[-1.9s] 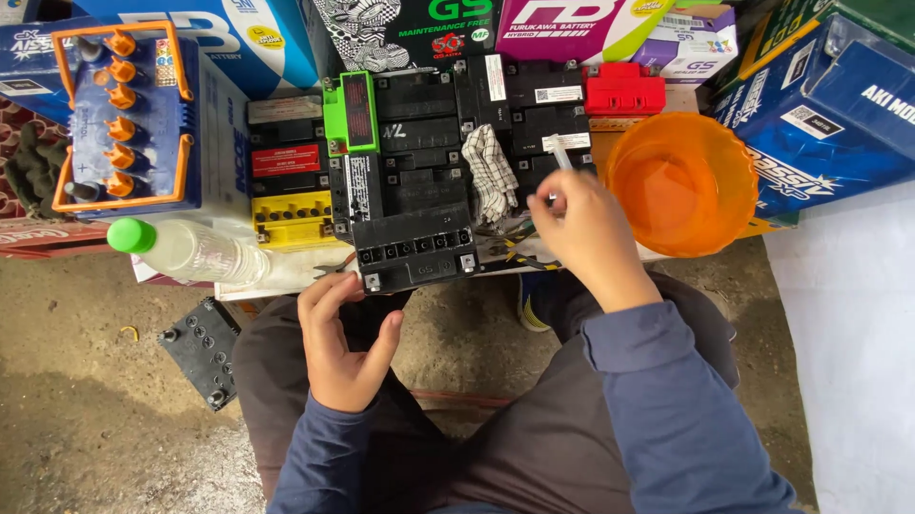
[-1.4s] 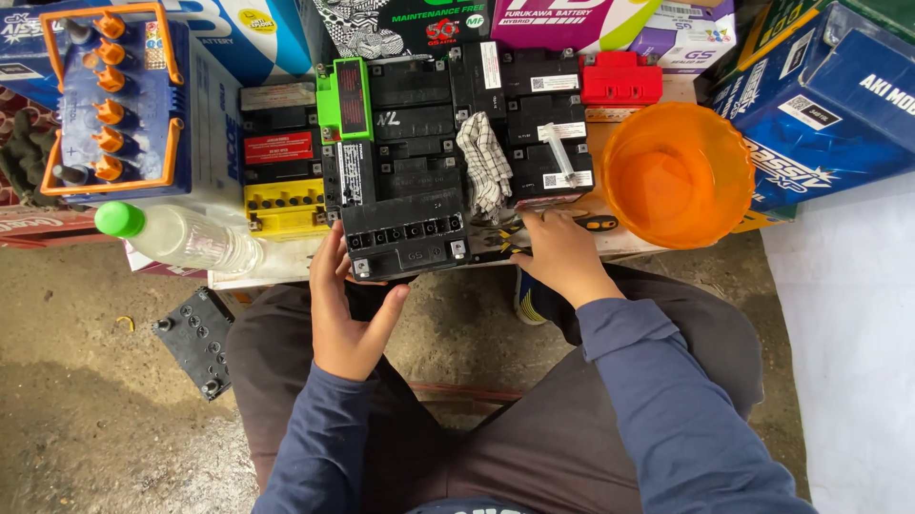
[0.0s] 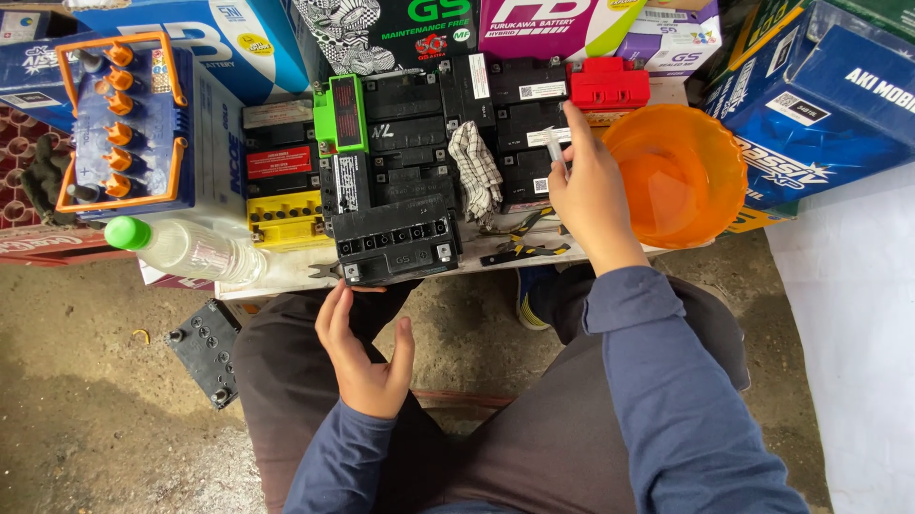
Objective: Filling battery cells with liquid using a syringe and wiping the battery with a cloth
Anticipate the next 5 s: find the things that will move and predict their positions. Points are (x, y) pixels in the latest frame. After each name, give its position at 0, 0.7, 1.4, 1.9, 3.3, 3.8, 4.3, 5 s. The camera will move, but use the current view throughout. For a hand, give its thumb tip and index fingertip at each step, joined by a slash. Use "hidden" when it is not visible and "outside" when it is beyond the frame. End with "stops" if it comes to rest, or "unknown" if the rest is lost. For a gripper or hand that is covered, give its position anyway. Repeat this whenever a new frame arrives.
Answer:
clear plastic syringe: (556, 154) (709, 149) (682, 164) (660, 176) (620, 181) (615, 180) (611, 179) (598, 187)
left hand: (404, 322)/(342, 291) (579, 386)/(588, 345) (639, 390)/(660, 356) (622, 284)/(639, 244) (634, 187)/(633, 174) (635, 180)/(631, 167) (626, 179)/(620, 170) (617, 187)/(606, 183)
right hand: (561, 167)/(571, 106) (723, 153)/(759, 112) (703, 166)/(716, 139) (673, 177)/(673, 155) (634, 202)/(652, 153) (622, 196)/(630, 166) (620, 197)/(630, 167) (612, 202)/(615, 182)

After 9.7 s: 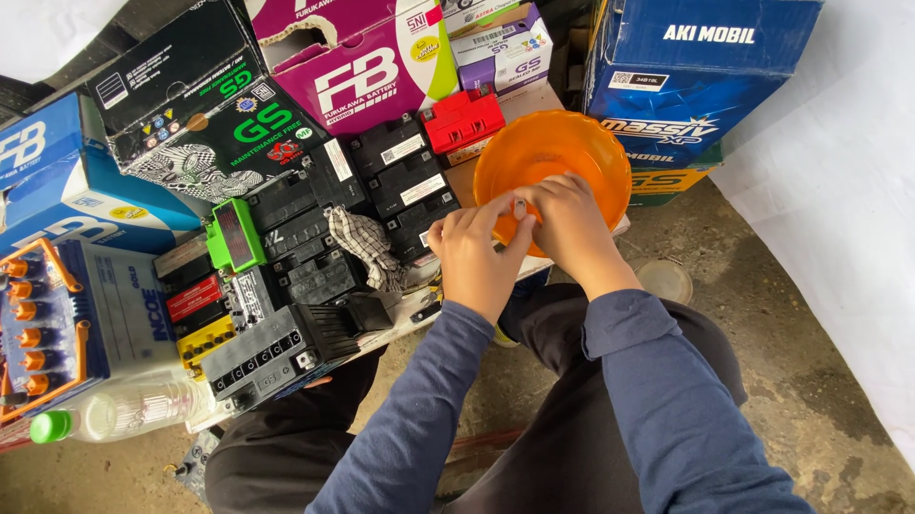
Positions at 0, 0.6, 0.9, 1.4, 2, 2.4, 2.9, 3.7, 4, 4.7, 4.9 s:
clear plastic syringe: (519, 210) (535, 194) (540, 192) (540, 186) (540, 188) (543, 189) (542, 188) (534, 185) (468, 209) (347, 279) (329, 276)
left hand: (524, 220)/(512, 206) (518, 277)/(509, 241) (519, 276)/(508, 239) (520, 276)/(511, 236) (520, 278)/(509, 238) (522, 280)/(510, 240) (520, 279)/(511, 242) (473, 332)/(462, 292) (369, 379)/(357, 349) (280, 367)/(210, 280) (279, 371)/(235, 279)
right hand: (533, 223)/(516, 196) (533, 200)/(529, 189) (535, 200)/(534, 194) (536, 205)/(537, 186) (533, 206)/(541, 189) (533, 206)/(545, 191) (532, 211)/(541, 182) (523, 208)/(529, 172) (457, 229)/(446, 217) (348, 310)/(322, 288) (331, 307)/(301, 287)

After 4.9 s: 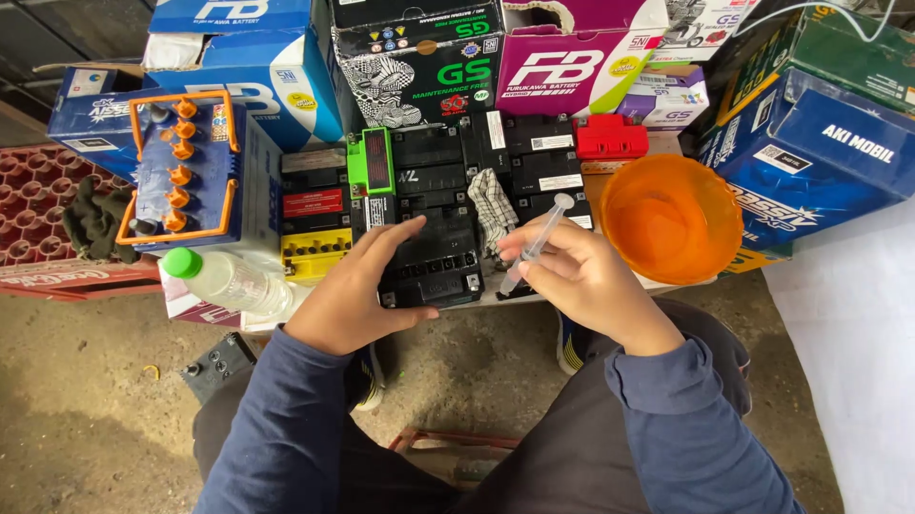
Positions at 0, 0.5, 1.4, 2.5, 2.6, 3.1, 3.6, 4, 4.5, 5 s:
clear plastic syringe: (535, 244) (504, 174) (525, 202) (500, 243) (499, 241) (503, 250) (506, 250) (486, 244) (500, 247) (497, 244)
left hand: (427, 319)/(425, 217) (446, 325)/(439, 238) (435, 232)/(452, 191) (460, 255)/(488, 212) (460, 257)/(488, 212) (459, 256)/(489, 208) (460, 257)/(491, 208) (457, 254)/(497, 202) (460, 254)/(503, 207) (461, 251)/(504, 212)
right hand: (523, 274)/(502, 246) (492, 200)/(465, 176) (508, 236)/(499, 240) (483, 261)/(486, 281) (496, 252)/(487, 279) (546, 239)/(498, 289) (548, 230)/(506, 290) (489, 216)/(454, 247) (522, 228)/(470, 269) (521, 225)/(478, 232)

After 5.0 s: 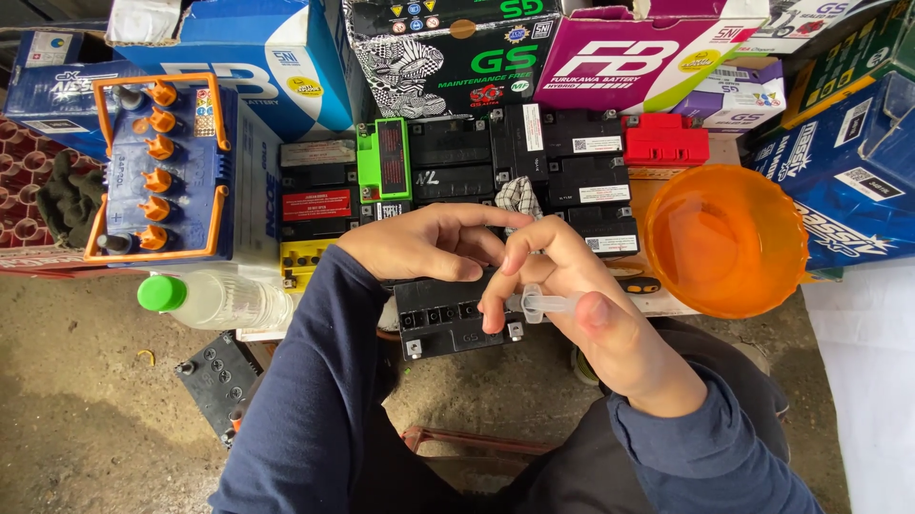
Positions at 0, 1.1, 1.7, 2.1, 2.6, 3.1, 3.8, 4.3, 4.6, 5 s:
right hand: (584, 298)/(513, 273) (572, 292)/(498, 287) (573, 287)/(495, 289) (574, 286)/(495, 293) (574, 286)/(497, 295) (571, 285)/(494, 295) (560, 284)/(496, 296) (557, 282)/(497, 297) (555, 286)/(497, 300) (549, 295)/(532, 339)

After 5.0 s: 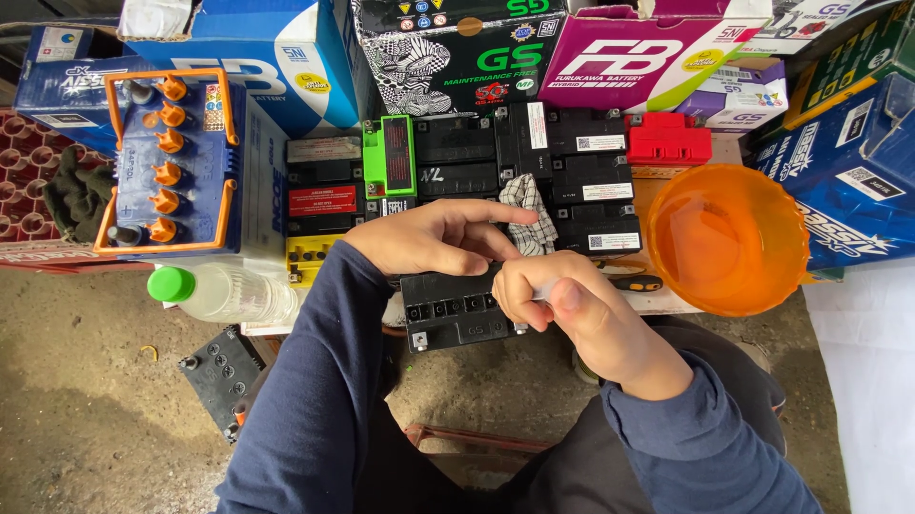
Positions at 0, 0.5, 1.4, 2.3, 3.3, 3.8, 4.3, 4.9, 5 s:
clear plastic syringe: (545, 291) (546, 292) (545, 291) (546, 278) (563, 274) (592, 262) (567, 261) (503, 273) (503, 272)
right hand: (555, 284)/(537, 330) (558, 280)/(550, 323) (561, 258)/(551, 318) (558, 246)/(552, 306) (593, 249)/(565, 306) (647, 224)/(584, 300) (613, 225)/(557, 302) (521, 239)/(507, 306) (521, 242)/(507, 306)

